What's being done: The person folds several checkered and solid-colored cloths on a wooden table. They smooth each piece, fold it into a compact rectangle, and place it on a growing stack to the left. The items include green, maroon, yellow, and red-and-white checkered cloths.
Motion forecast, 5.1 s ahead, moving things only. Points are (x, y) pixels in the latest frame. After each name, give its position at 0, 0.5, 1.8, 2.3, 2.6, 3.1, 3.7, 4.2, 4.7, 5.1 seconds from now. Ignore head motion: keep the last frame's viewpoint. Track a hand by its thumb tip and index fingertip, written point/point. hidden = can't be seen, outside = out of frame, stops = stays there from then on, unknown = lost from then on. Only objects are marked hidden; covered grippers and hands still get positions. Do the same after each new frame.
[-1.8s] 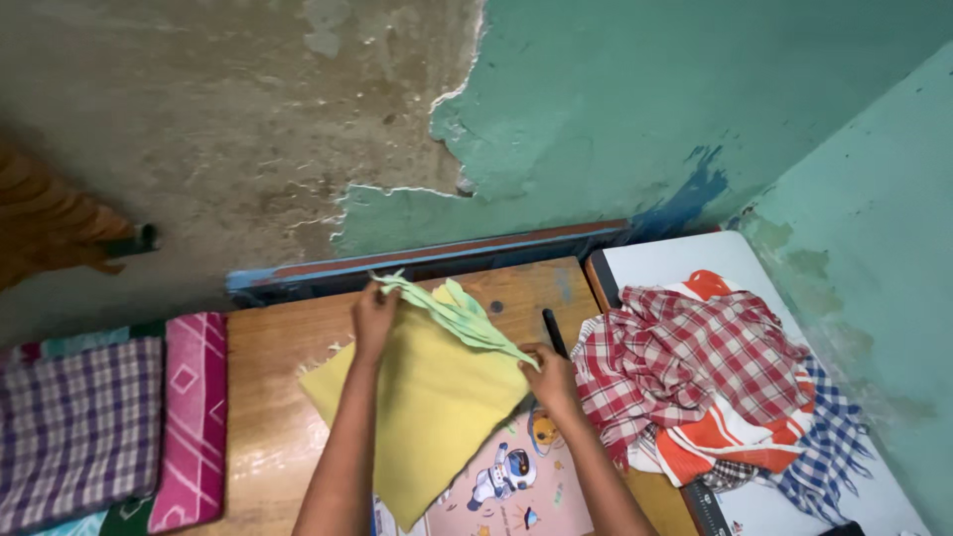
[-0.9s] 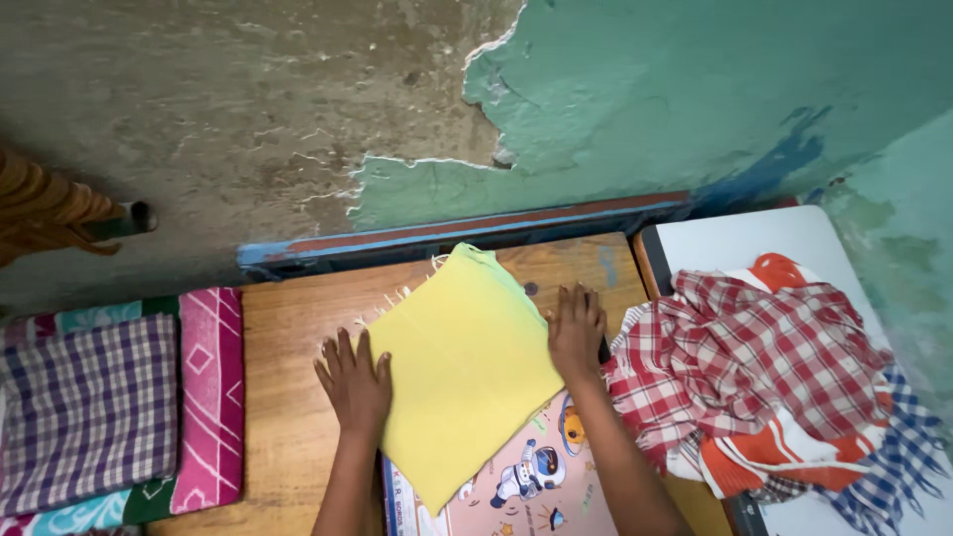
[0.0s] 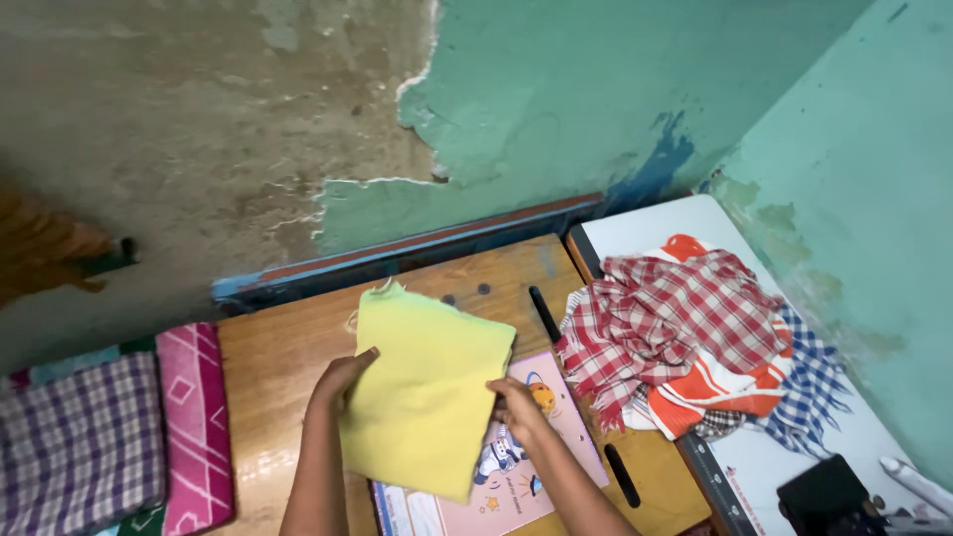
yellow fringed cloth with green border: (427, 392) (392, 282) (418, 391) (417, 392) (418, 393) (420, 389) (419, 415) (417, 437) (407, 419) (395, 406)
left hand: (376, 354)/(378, 359) (315, 314)/(314, 304) (406, 403)/(393, 367) (412, 390)/(399, 357) (356, 387)/(328, 366) (461, 440)/(444, 395) (450, 474)/(459, 444) (413, 504)/(412, 478) (382, 472)/(379, 455) (353, 446)/(353, 441)
right hand: (489, 379)/(485, 381) (494, 295)/(492, 293) (419, 404)/(420, 363) (414, 388)/(422, 353) (471, 362)/(485, 331) (483, 379)/(504, 351) (484, 406)/(468, 393) (485, 445)/(448, 434) (480, 455)/(444, 427) (446, 418)/(432, 401)

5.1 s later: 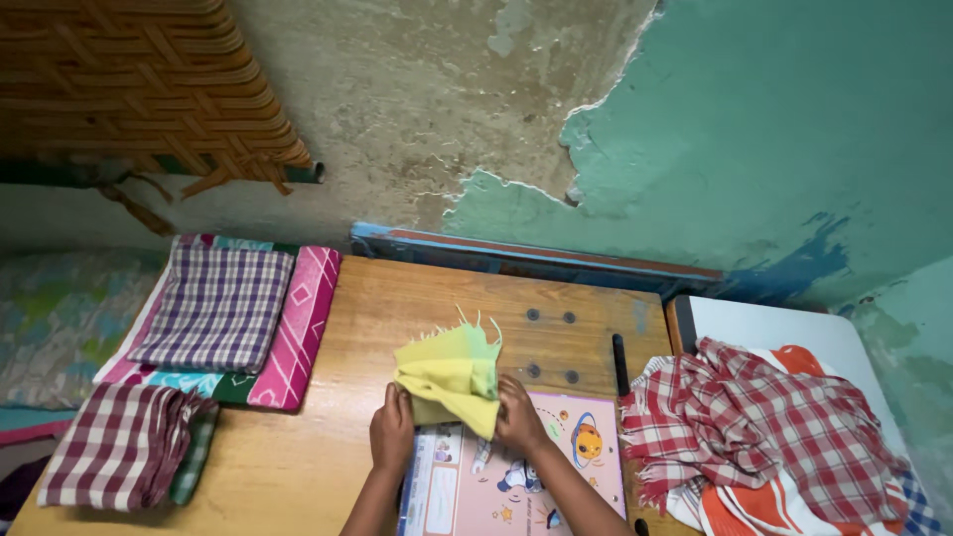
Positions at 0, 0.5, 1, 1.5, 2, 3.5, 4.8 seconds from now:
yellow fringed cloth with green border: (450, 378) (448, 381) (449, 379) (446, 382) (449, 386) (217, 375) (138, 406)
left hand: (403, 394)/(404, 391) (404, 373)/(403, 377) (420, 377)/(405, 351) (456, 396)/(448, 356) (421, 370)/(409, 342) (140, 381)/(123, 381) (250, 339)/(240, 317)
right hand: (488, 409)/(482, 388) (485, 379)/(491, 390) (473, 373)/(484, 354) (430, 374)/(437, 348) (475, 359)/(486, 334) (245, 360)/(264, 323) (310, 379)/(325, 353)

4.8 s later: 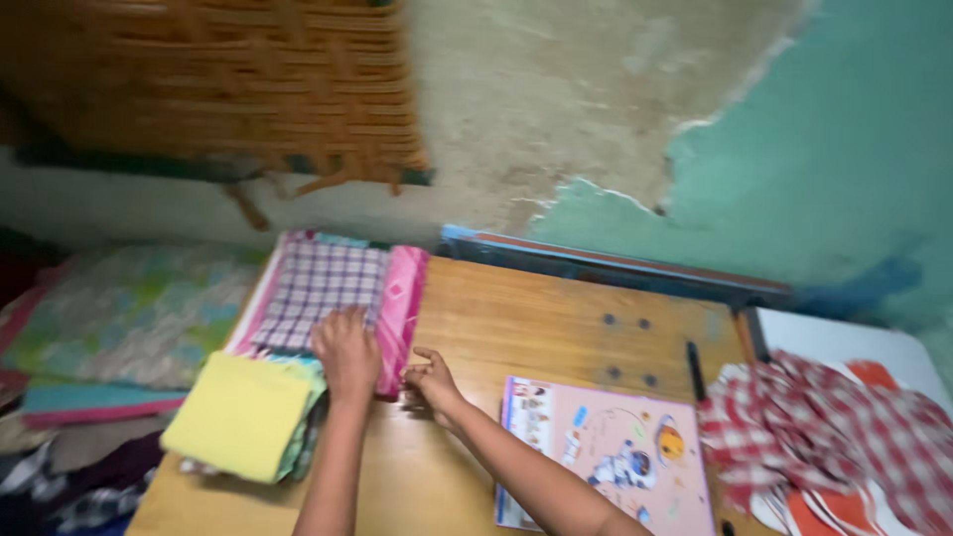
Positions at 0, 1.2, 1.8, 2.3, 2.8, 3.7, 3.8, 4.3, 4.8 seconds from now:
red-and-white checkered cloth: (826, 432) (904, 426) (880, 384) (639, 354) (603, 347) (560, 353) (561, 353) (559, 357) (632, 329)
left hand: (368, 332)/(361, 310) (744, 450)/(755, 441) (691, 359)/(676, 335) (460, 341)/(438, 313) (524, 391)/(533, 393) (491, 419)/(488, 402) (487, 420)/(485, 403) (495, 428)/(488, 406) (527, 356)/(521, 351)
right hand: (406, 375)/(416, 351) (810, 450)/(820, 433) (719, 357)/(720, 340) (587, 384)/(579, 367) (602, 382)/(601, 377) (545, 375)/(545, 369) (530, 388)/(531, 374) (501, 411)/(496, 397) (706, 293)/(708, 272)

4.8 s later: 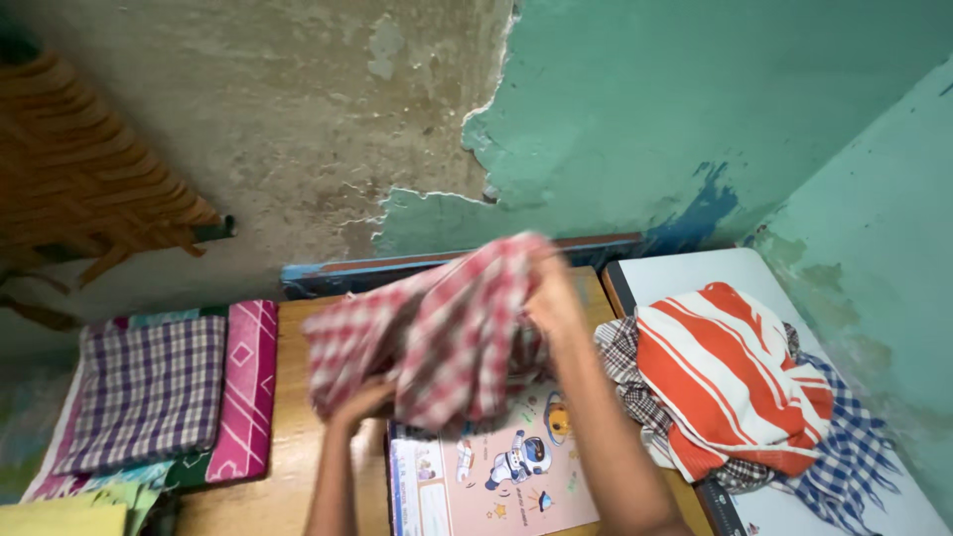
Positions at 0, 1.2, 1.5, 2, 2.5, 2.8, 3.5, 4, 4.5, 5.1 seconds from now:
red-and-white checkered cloth: (439, 335) (414, 242) (454, 341) (459, 330) (469, 315) (463, 384) (467, 397) (472, 390) (458, 378) (454, 375)
left hand: (395, 375)/(394, 370) outside (49, 299)/outside (199, 234)/(154, 221) (132, 398)/(94, 357) (262, 500)/(267, 447) (260, 421)/(270, 416) (337, 332)/(319, 322) (331, 351)/(336, 334) (415, 356)/(405, 331)
right hand: (527, 266)/(524, 245) (807, 89)/(818, 64) (804, 196)/(801, 199) (688, 203)/(702, 189) (827, 299)/(844, 287) (703, 422)/(689, 401) (678, 356)/(670, 356) (586, 298)/(590, 288) (575, 318)/(568, 305) (451, 350)/(451, 328)

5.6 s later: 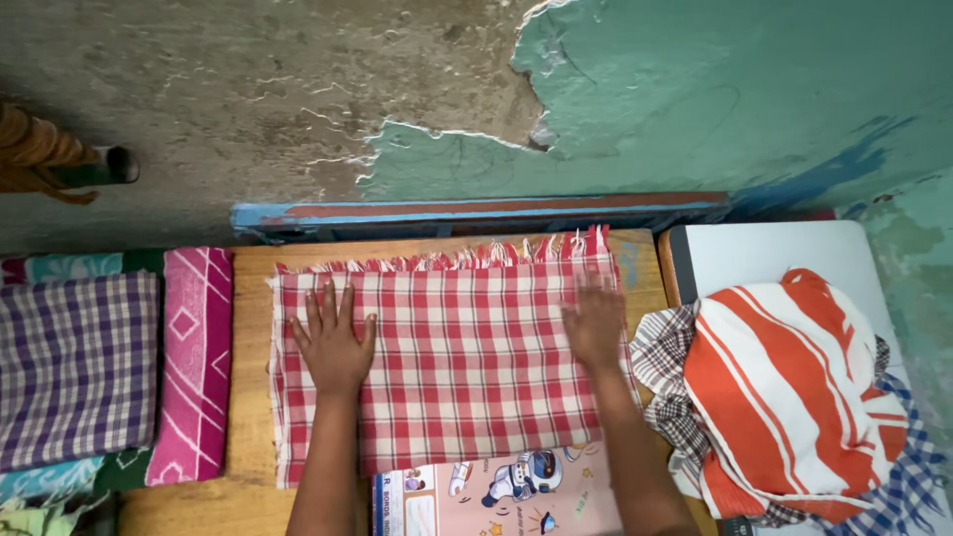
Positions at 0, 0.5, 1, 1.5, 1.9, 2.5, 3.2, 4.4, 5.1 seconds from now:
red-and-white checkered cloth: (454, 360) (446, 341) (435, 351) (491, 375) (512, 433) (467, 310) (454, 366) (444, 374) (450, 389)
left hand: (372, 317)/(350, 284) (405, 356)/(412, 365) (433, 418)/(442, 413) (387, 391)/(401, 376) (336, 382)/(346, 367) (361, 379)/(362, 377) (376, 392)/(341, 359) (378, 433)/(323, 401) (426, 432)/(411, 391)
right hand: (559, 304)/(579, 270) (479, 277)/(483, 250) (458, 300)/(464, 281) (568, 278)/(569, 260) (660, 342)/(661, 283) (564, 367)/(564, 358) (537, 386)/(556, 354) (529, 400)/(542, 355) (462, 434)/(457, 406)

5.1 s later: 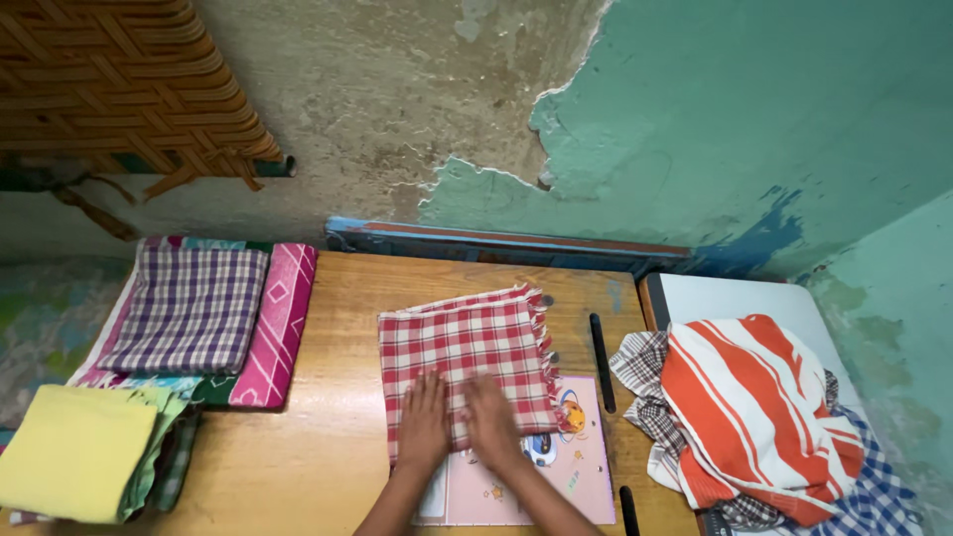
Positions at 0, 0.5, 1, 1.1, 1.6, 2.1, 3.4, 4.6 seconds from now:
red-and-white checkered cloth: (466, 372) (459, 369) (457, 359) (461, 352) (448, 346) (445, 349) (472, 286) (482, 368)
left hand: (441, 411)/(433, 376) (421, 356)/(402, 328) (434, 330)/(426, 301) (436, 323)/(430, 293) (448, 355)/(431, 326) (433, 349)/(428, 314) (404, 319)/(406, 322) (461, 381)/(455, 347)
right hand: (472, 403)/(471, 381) (476, 362)/(493, 339) (471, 325)/(486, 297) (493, 321)/(509, 296) (456, 333)/(462, 305) (461, 365)/(478, 341) (552, 316)/(565, 297) (471, 392)/(479, 359)

